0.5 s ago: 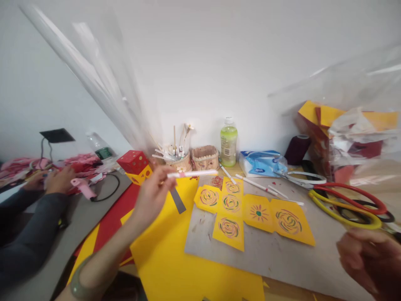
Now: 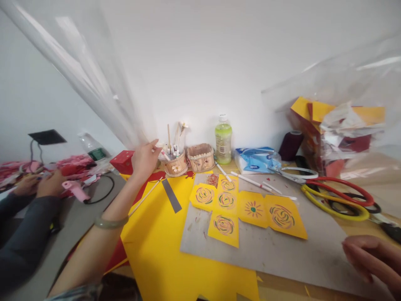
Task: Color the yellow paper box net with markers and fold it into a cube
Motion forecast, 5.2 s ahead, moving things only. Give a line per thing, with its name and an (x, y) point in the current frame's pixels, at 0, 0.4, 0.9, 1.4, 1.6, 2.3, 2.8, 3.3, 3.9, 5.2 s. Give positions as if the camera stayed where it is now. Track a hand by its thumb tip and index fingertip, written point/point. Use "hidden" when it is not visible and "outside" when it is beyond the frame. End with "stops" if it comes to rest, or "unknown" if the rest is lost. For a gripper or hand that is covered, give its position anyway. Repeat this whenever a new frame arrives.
yellow decorated paper box net: (239, 207) (239, 207) (249, 212) (247, 209) (241, 217) (263, 275) (255, 252) (242, 254) (236, 244) (235, 226)
left hand: (159, 147)/(157, 141) (186, 188)/(194, 184) (196, 195)/(200, 198) (215, 208)/(214, 206) (219, 214)/(219, 208) (239, 292)/(244, 276) outside/(235, 298) (231, 232)/(223, 215) (225, 235)/(224, 232) (224, 218)/(221, 213)

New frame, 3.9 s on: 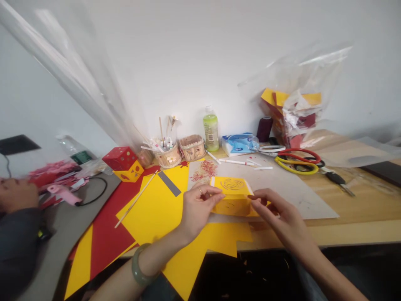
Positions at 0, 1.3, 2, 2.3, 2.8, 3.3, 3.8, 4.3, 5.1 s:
yellow decorated paper box net: (232, 198) (230, 187) (231, 189) (231, 189) (232, 188) (231, 186) (232, 190) stops
left hand: (223, 195)/(222, 194) (221, 183)/(218, 182) (222, 187)/(221, 185) (222, 187)/(222, 184) (222, 189)/(221, 187) (224, 191)/(220, 189) (225, 192)/(219, 190) (223, 192)/(218, 192) (223, 193)/(217, 193)
right hand: (251, 199)/(251, 201) (245, 193)/(247, 201) (245, 193)/(245, 199) (244, 192)/(246, 200) (247, 188)/(247, 197) (244, 184)/(246, 191) stops

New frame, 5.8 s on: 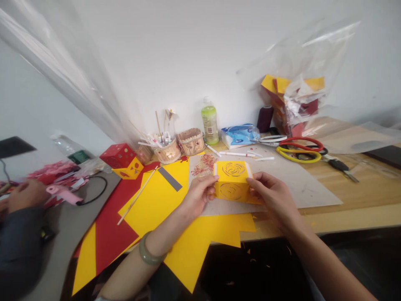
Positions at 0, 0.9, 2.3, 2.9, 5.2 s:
yellow decorated paper box net: (233, 181) (232, 181) (233, 175) (233, 176) (242, 185)
left hand: (220, 177)/(216, 182) (221, 179)/(215, 183) (230, 186)/(230, 180) (233, 190)/(230, 181) (225, 195)/(222, 196)
right hand: (246, 177)/(249, 184) (245, 177)/(251, 189) (240, 185)/(235, 181) (237, 187)/(231, 180) unknown

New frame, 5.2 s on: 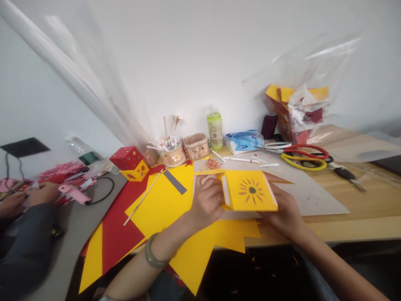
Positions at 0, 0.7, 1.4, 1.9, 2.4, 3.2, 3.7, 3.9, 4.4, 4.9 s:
yellow decorated paper box net: (247, 191) (240, 182) (238, 178) (241, 177) (245, 182) (256, 182) (254, 177) (250, 178) (249, 174) (244, 173)
left hand: (230, 200)/(227, 200) (234, 190)/(228, 181) (232, 187)/(225, 175) (218, 182)/(218, 168) (225, 186)/(218, 168) (245, 191)/(252, 187) (249, 192)/(252, 186) (249, 189)/(251, 189) (250, 183)/(251, 184) (251, 182)/(252, 184)

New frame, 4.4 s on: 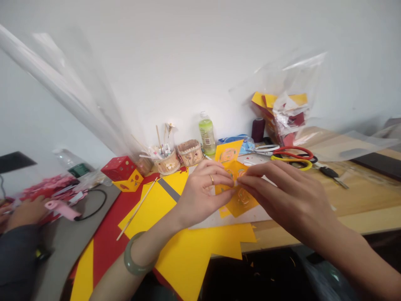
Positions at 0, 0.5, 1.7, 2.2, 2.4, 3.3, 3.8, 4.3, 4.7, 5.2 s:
yellow decorated paper box net: (236, 180) (231, 179) (232, 180) (230, 183) (228, 185) (229, 190) (230, 190) (232, 193) (234, 192) (235, 191)
left hand: (237, 188)/(238, 189) (238, 187)/(240, 189) (239, 189)/(239, 191) (226, 191)/(228, 191) (227, 197)/(228, 196) (235, 199)/(236, 191) (233, 195)/(236, 193) (228, 192)/(234, 193) stops
right hand: (251, 183)/(241, 183) (250, 191)/(238, 188) (242, 187)/(237, 189) (282, 155)/(282, 159) (273, 160)/(277, 167) (239, 201)/(236, 190) (237, 196)/(238, 202) (240, 195)/(239, 197) (235, 190)/(236, 195) (237, 191)/(235, 195)

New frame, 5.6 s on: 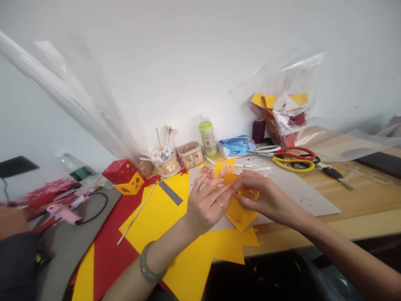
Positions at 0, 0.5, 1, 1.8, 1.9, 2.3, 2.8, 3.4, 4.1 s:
left hand: (230, 195)/(234, 193) (231, 195)/(234, 194) (228, 192)/(233, 195) (194, 173)/(190, 167) (208, 186)/(203, 173) (231, 208)/(222, 183) (230, 213)/(224, 197) (223, 199)/(222, 199) (225, 198)/(217, 182)
right hand: (239, 194)/(235, 197) (239, 195)/(234, 197) (239, 195)/(236, 198) (246, 195)/(243, 197) (242, 195)/(239, 195) (258, 196)/(257, 184) (255, 205)/(255, 202) (248, 194)/(246, 181) (249, 194)/(246, 173)

